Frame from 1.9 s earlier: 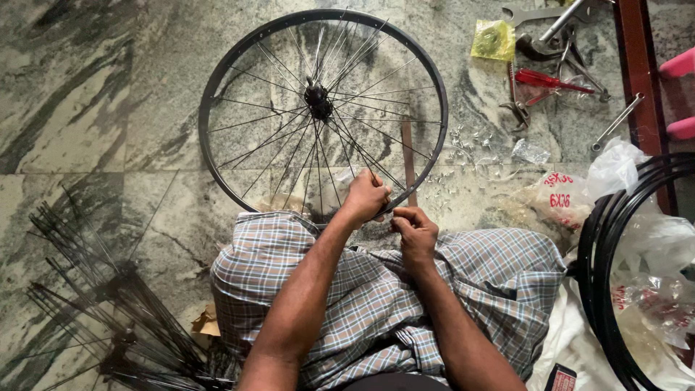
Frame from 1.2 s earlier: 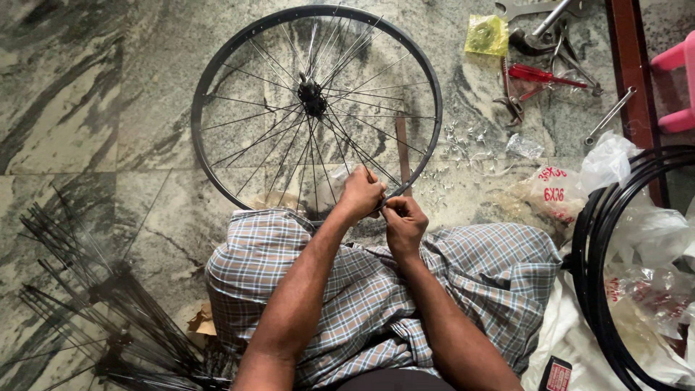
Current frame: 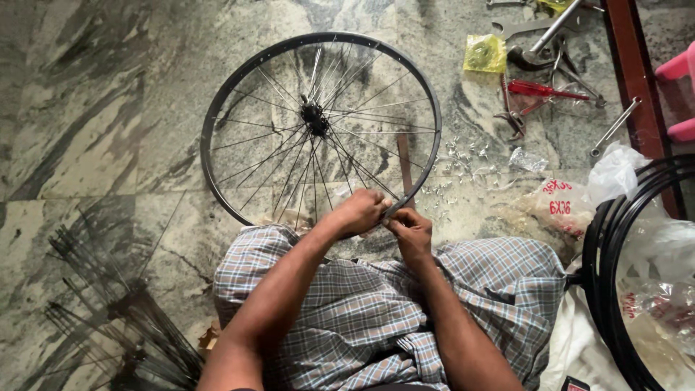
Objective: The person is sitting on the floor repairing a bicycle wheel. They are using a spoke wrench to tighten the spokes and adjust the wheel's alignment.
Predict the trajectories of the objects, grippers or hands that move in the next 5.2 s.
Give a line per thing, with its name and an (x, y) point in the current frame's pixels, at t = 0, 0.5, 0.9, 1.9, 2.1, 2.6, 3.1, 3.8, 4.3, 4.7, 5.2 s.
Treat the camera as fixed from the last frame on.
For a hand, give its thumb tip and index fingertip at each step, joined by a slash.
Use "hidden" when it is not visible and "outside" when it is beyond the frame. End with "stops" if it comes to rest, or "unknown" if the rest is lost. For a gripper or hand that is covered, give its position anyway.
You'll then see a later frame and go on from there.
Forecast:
left hand: (390, 198)/(380, 211) (392, 205)/(386, 213) (394, 200)/(385, 209) (382, 214)/(379, 216) (390, 205)/(380, 217) (389, 204)/(379, 213) (388, 207)/(377, 222) (379, 212)/(369, 225) (343, 233)/(336, 238) (342, 231)/(341, 229) (359, 220)/(356, 222)
right hand: (386, 221)/(389, 218) (390, 216)/(391, 213) (391, 219)/(393, 215) (386, 227)/(389, 223) (384, 225)/(386, 221) (385, 224)/(387, 221) (382, 226)/(386, 225) (377, 232)/(381, 229) (417, 214)/(417, 208) (415, 214)/(416, 212) (392, 218)/(393, 218)

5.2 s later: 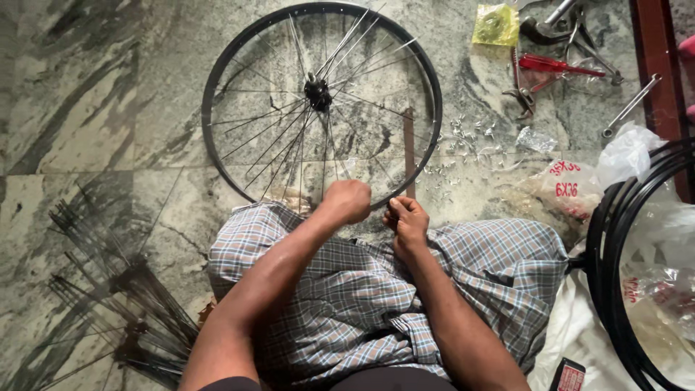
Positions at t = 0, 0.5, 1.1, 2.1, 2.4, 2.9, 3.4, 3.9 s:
left hand: (358, 202)/(355, 204) (359, 205)/(358, 206) (352, 183)/(347, 186) (382, 191)/(356, 180) (372, 197)/(366, 198) (379, 189)/(372, 194) (384, 189)/(379, 200) (386, 188)/(379, 199)

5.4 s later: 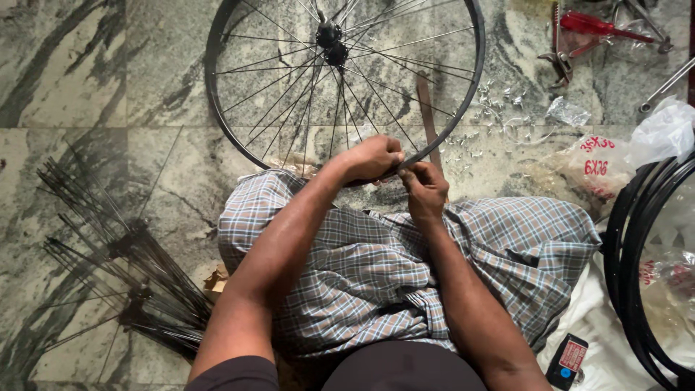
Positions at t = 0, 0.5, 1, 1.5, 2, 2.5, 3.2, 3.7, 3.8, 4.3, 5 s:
left hand: (404, 155)/(398, 168) (401, 158)/(394, 168) (400, 160)/(395, 168) (403, 156)/(391, 171) (402, 157)/(392, 168) (399, 159)/(395, 170) (400, 161)/(390, 171) (396, 164)/(391, 171) (397, 160)/(387, 168) (351, 168)/(349, 168) (313, 71)/(308, 53)
right hand: (403, 171)/(406, 168) (398, 175)/(400, 174) (399, 174)/(401, 173) (400, 176)/(402, 173) (399, 176)/(401, 173) (399, 178)/(401, 177) (396, 179)/(398, 178) (394, 179)/(399, 180) (396, 178)/(398, 177) (407, 107)/(411, 101) (394, 47)/(391, 61)

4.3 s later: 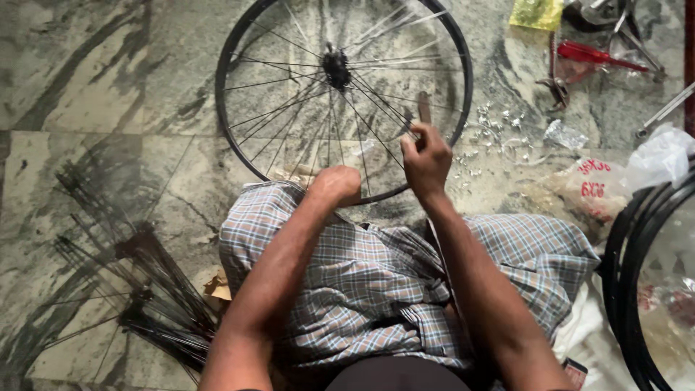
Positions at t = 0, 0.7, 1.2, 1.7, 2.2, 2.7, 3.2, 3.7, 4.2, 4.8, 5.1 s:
left hand: (352, 194)/(350, 193) (316, 99)/(311, 82) (343, 108)/(334, 111) (364, 115)/(349, 102) (366, 114)/(367, 114) (372, 118)/(369, 117) (371, 132)/(368, 135) (393, 186)/(388, 188) (403, 168)/(394, 177) (411, 163)/(402, 164) (408, 163)/(399, 164)
right hand: (409, 138)/(413, 131) (397, 78)/(394, 91) (370, 118)/(380, 110) (381, 125)/(381, 118) (393, 91)/(392, 83) (388, 60)/(386, 63) (404, 152)/(402, 144) (428, 188)/(426, 181) (407, 200)/(409, 199) (415, 198)/(415, 192) (411, 190)/(415, 187)

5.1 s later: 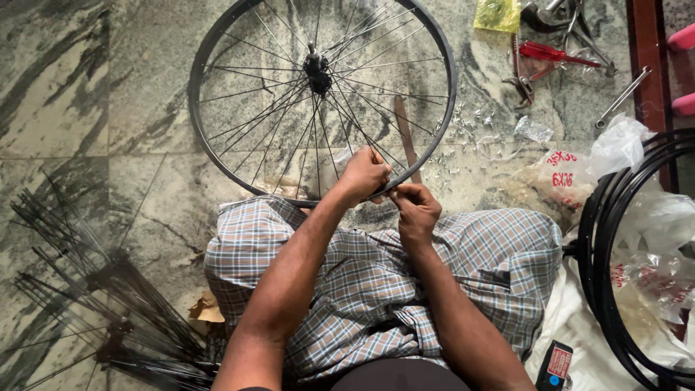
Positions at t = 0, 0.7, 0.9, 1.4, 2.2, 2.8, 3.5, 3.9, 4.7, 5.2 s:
left hand: (390, 165)/(381, 167) (389, 169)/(378, 170) (384, 166)/(373, 163) (397, 182)/(389, 184) (400, 176)/(388, 191) (396, 181)/(387, 189) (398, 175)/(386, 187) (388, 182)/(387, 189) (393, 176)/(380, 187) (376, 188)/(368, 197)
right hand: (394, 192)/(398, 188) (390, 190)/(398, 189) (393, 190)/(399, 188) (394, 195)/(396, 191) (394, 196)/(397, 192) (394, 196)/(396, 193) (392, 195)/(393, 195) (391, 195)/(393, 192) (388, 197)/(390, 195) (418, 198)/(417, 191)

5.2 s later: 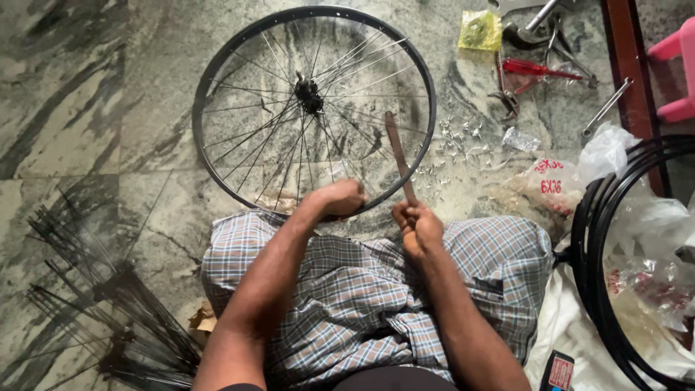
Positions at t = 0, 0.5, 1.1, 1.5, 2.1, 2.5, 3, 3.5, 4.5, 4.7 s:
left hand: (364, 197)/(357, 206) (352, 203)/(343, 201) (373, 183)/(368, 182) (377, 185)/(373, 185) (385, 184)/(380, 191) (386, 185)/(380, 194) (385, 186)/(380, 195) (383, 186)/(381, 192) stops
right hand: (406, 206)/(405, 199) (415, 201)/(414, 188) (408, 192)/(412, 185) (408, 186)/(407, 185) (390, 201)/(393, 196) (384, 203)/(389, 199) (383, 202)/(388, 199) (384, 202)/(387, 200) (387, 200)/(389, 194) (387, 199)/(390, 193)

